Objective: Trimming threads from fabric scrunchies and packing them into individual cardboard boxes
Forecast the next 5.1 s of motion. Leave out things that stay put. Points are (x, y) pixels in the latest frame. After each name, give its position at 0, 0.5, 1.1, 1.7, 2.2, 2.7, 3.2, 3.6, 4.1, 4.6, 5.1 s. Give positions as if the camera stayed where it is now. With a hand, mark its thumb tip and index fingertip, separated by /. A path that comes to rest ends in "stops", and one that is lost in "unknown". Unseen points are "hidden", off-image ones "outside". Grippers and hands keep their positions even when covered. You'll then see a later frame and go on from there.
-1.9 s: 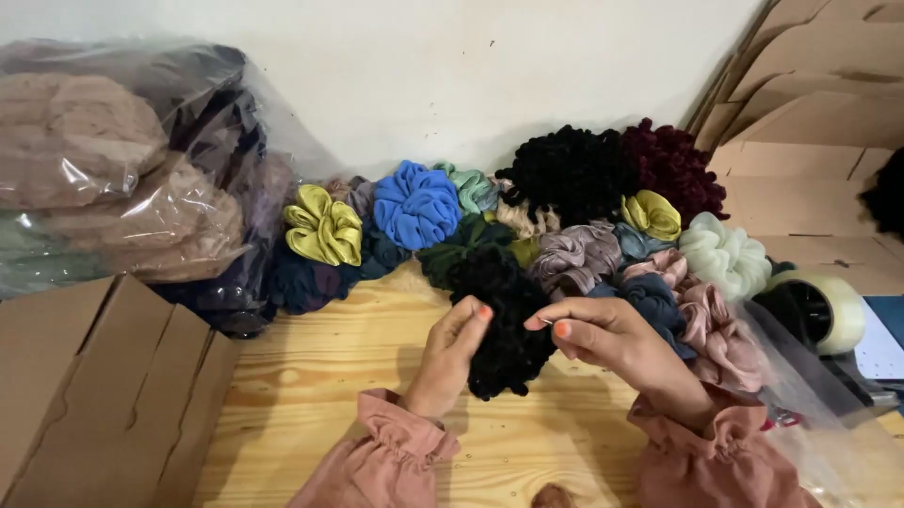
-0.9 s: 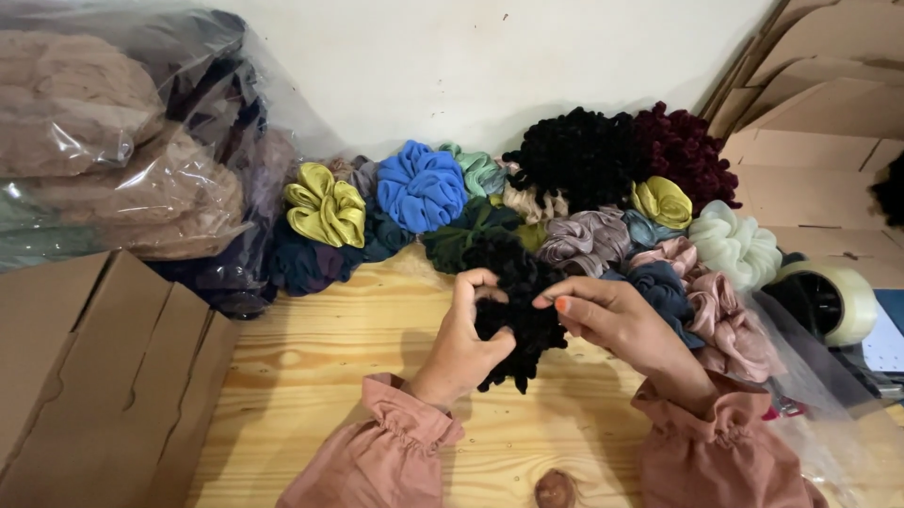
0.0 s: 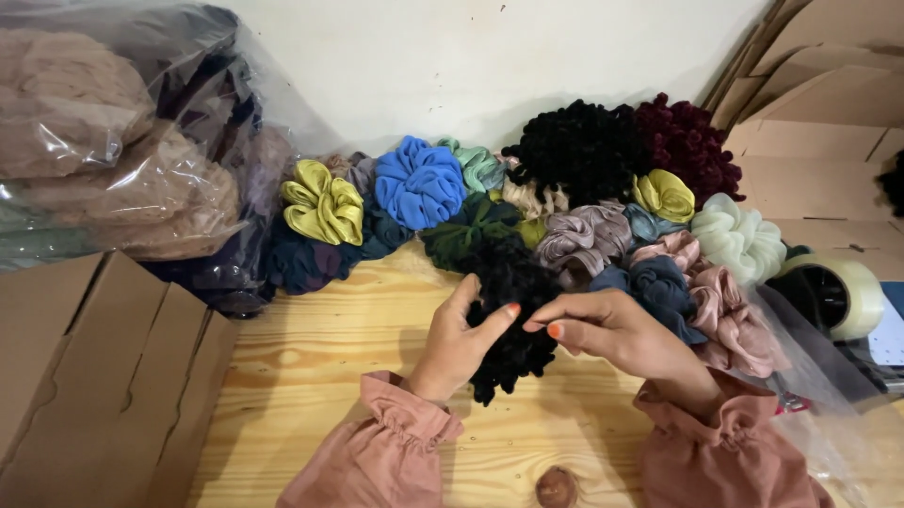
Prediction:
black fluffy scrunchie: (508, 319) (514, 319) (515, 319) (515, 320) stops
small thin metal blade: (541, 325) (543, 315) (545, 305) (541, 313) hidden hidden hidden hidden (541, 308) stops
left hand: (513, 307)/(501, 294) (506, 322)/(507, 315) (507, 318)/(513, 294) (512, 329)/(507, 311) (515, 333)/(511, 314) (510, 333)/(505, 301) (502, 327)/(527, 302) (520, 323)/(528, 320) (518, 323)/(487, 277) (515, 326)/(509, 297) (525, 332)/(513, 305)
right hand: (550, 325)/(527, 325) (556, 308)/(530, 306) (560, 303)/(538, 303) (552, 311)/(527, 310) (555, 310)/(530, 310) (559, 306)/(535, 309) (558, 303)/(537, 305) (556, 305)/(532, 310) (553, 304)/(531, 308) (550, 308)/(534, 318) (550, 309)/(549, 333)

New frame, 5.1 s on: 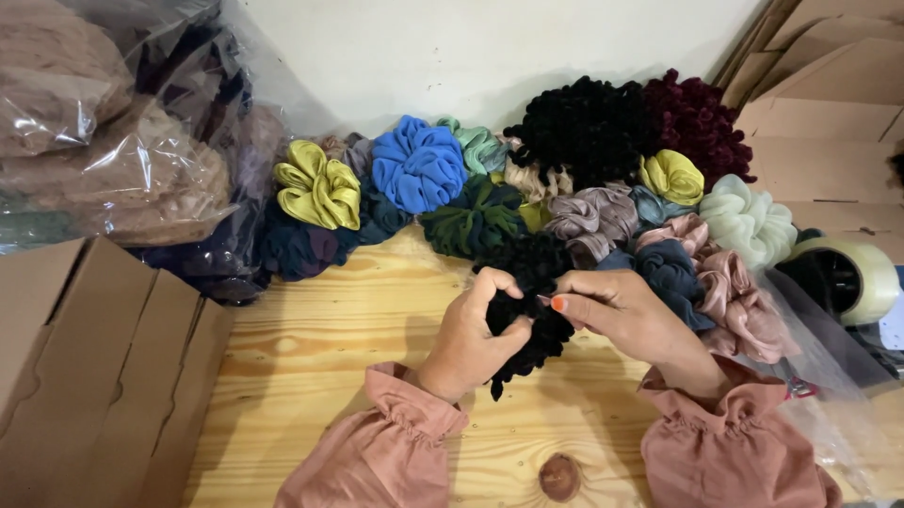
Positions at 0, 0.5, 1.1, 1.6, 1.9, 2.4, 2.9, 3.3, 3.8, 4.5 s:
black fluffy scrunchie: (525, 310) (524, 310) (529, 314) (525, 316) (524, 315) (527, 316) (527, 314) (523, 308) (495, 310) (442, 292)
small thin metal blade: (544, 298) hidden hidden (548, 295) (549, 291) (551, 286) (546, 304) (550, 292) (555, 281) (542, 288)
left hand: (529, 319)/(516, 292) (515, 314)/(502, 261) (521, 317)/(527, 300) (521, 299)/(503, 302) (510, 303)/(493, 270) (515, 308)/(518, 290) (513, 297)/(497, 292) (498, 287)/(493, 260) (453, 262)/(454, 255) (423, 265)/(419, 257)
right hand: (555, 296)/(554, 321) (563, 297)/(539, 298) (560, 291)/(550, 309) (558, 294)/(542, 300) (569, 286)/(548, 288) (566, 286)/(540, 288) (552, 299)/(532, 305) (562, 288)/(541, 294) (560, 288)/(546, 276) (546, 293)/(551, 283)

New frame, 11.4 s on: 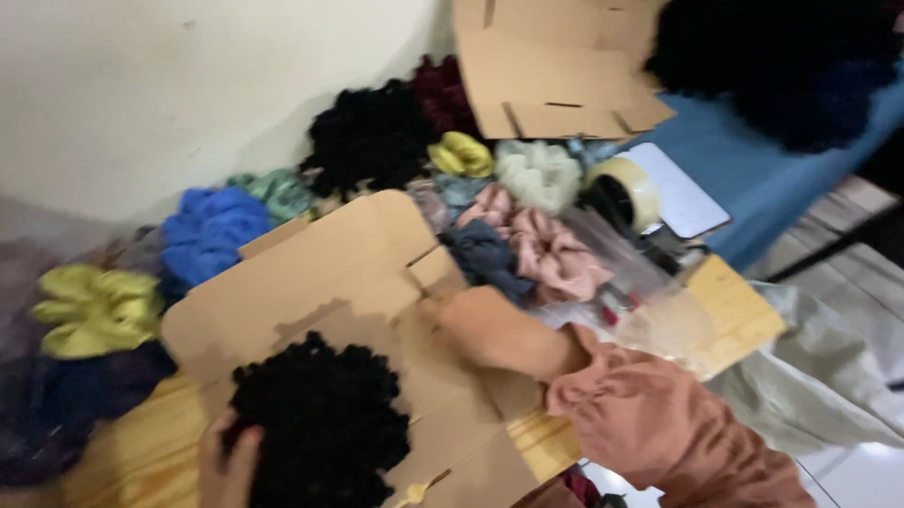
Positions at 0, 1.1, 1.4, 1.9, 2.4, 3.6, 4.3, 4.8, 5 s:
black fluffy scrunchie: (316, 423) (325, 406) (355, 369) (358, 371) (367, 369) (353, 376) stops
brown cardboard mailer box: (381, 346) (352, 402) (345, 409) (361, 402) (370, 388) (352, 414) (352, 412) (357, 417) (355, 419)
left hand: (261, 438)/(239, 411) outside/(271, 481) outside/(261, 475) outside/(205, 471) (348, 410)/(288, 343) outside outside outside outside
right hand: (444, 327)/(441, 324) (375, 427)/(352, 399) (419, 394)/(381, 358) (455, 348)/(452, 296) (471, 331)/(466, 285) outside/(439, 472) (491, 391)/(478, 387) (460, 413)/(444, 403) (456, 417)/(446, 414)

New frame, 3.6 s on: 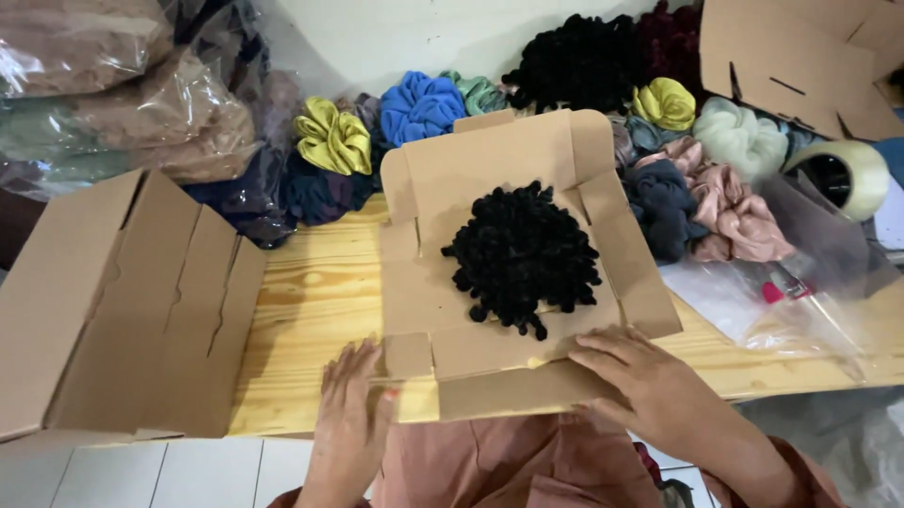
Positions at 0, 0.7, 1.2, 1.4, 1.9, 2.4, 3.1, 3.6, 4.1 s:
brown cardboard mailer box: (516, 275) (516, 274) (522, 277) (521, 278) (522, 270) (521, 272) (519, 273) (512, 244) (514, 239)
left hand: (391, 393)/(378, 348) (406, 343)/(421, 332) (459, 363)/(459, 342) (457, 377)/(457, 344) (469, 418)/(455, 355) (471, 411)/(456, 352) (466, 435)/(460, 371) (441, 348)/(436, 345) (437, 309)/(444, 298)
right hand: (586, 400)/(568, 353) (642, 303)/(629, 297) (605, 311)/(594, 298) (606, 310)/(595, 306) (557, 316)/(533, 296) (682, 314)/(650, 295) (612, 321)/(589, 299) (602, 318)/(595, 288) (580, 302)/(606, 303)

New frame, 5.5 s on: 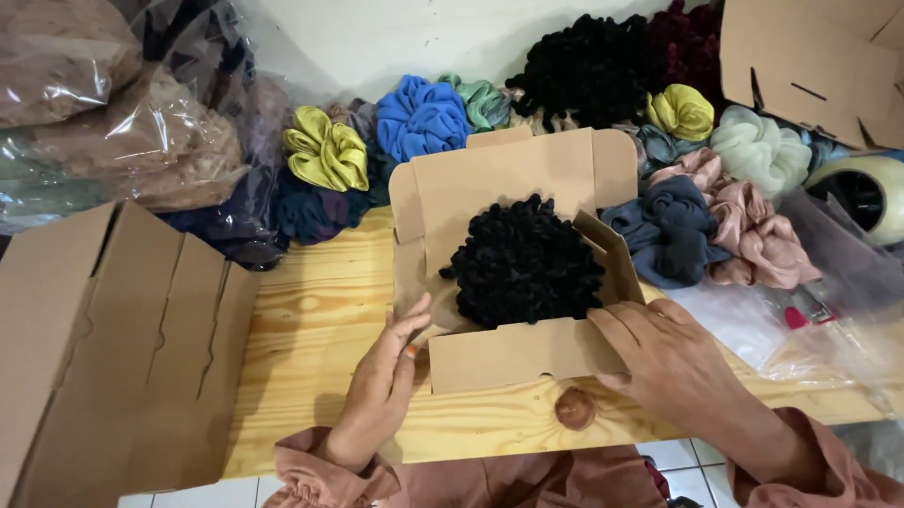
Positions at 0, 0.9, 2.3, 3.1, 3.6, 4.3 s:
black fluffy scrunchie: (524, 264) (524, 264) (507, 283) (533, 334) (518, 324) (505, 320)
brown cardboard mailer box: (516, 268) (524, 263) (512, 260) (532, 274) (528, 285) (523, 279)
left hand: (410, 346)/(430, 315) (489, 399)/(481, 344) (514, 377)/(472, 369) (534, 401)/(523, 286) (531, 396)/(499, 294) (407, 259)/(397, 251)
right hand: (592, 358)/(596, 314) (594, 363)/(588, 314) (527, 316)/(518, 240) (533, 337)/(527, 308) (517, 388)/(510, 304) (517, 391)/(517, 313)

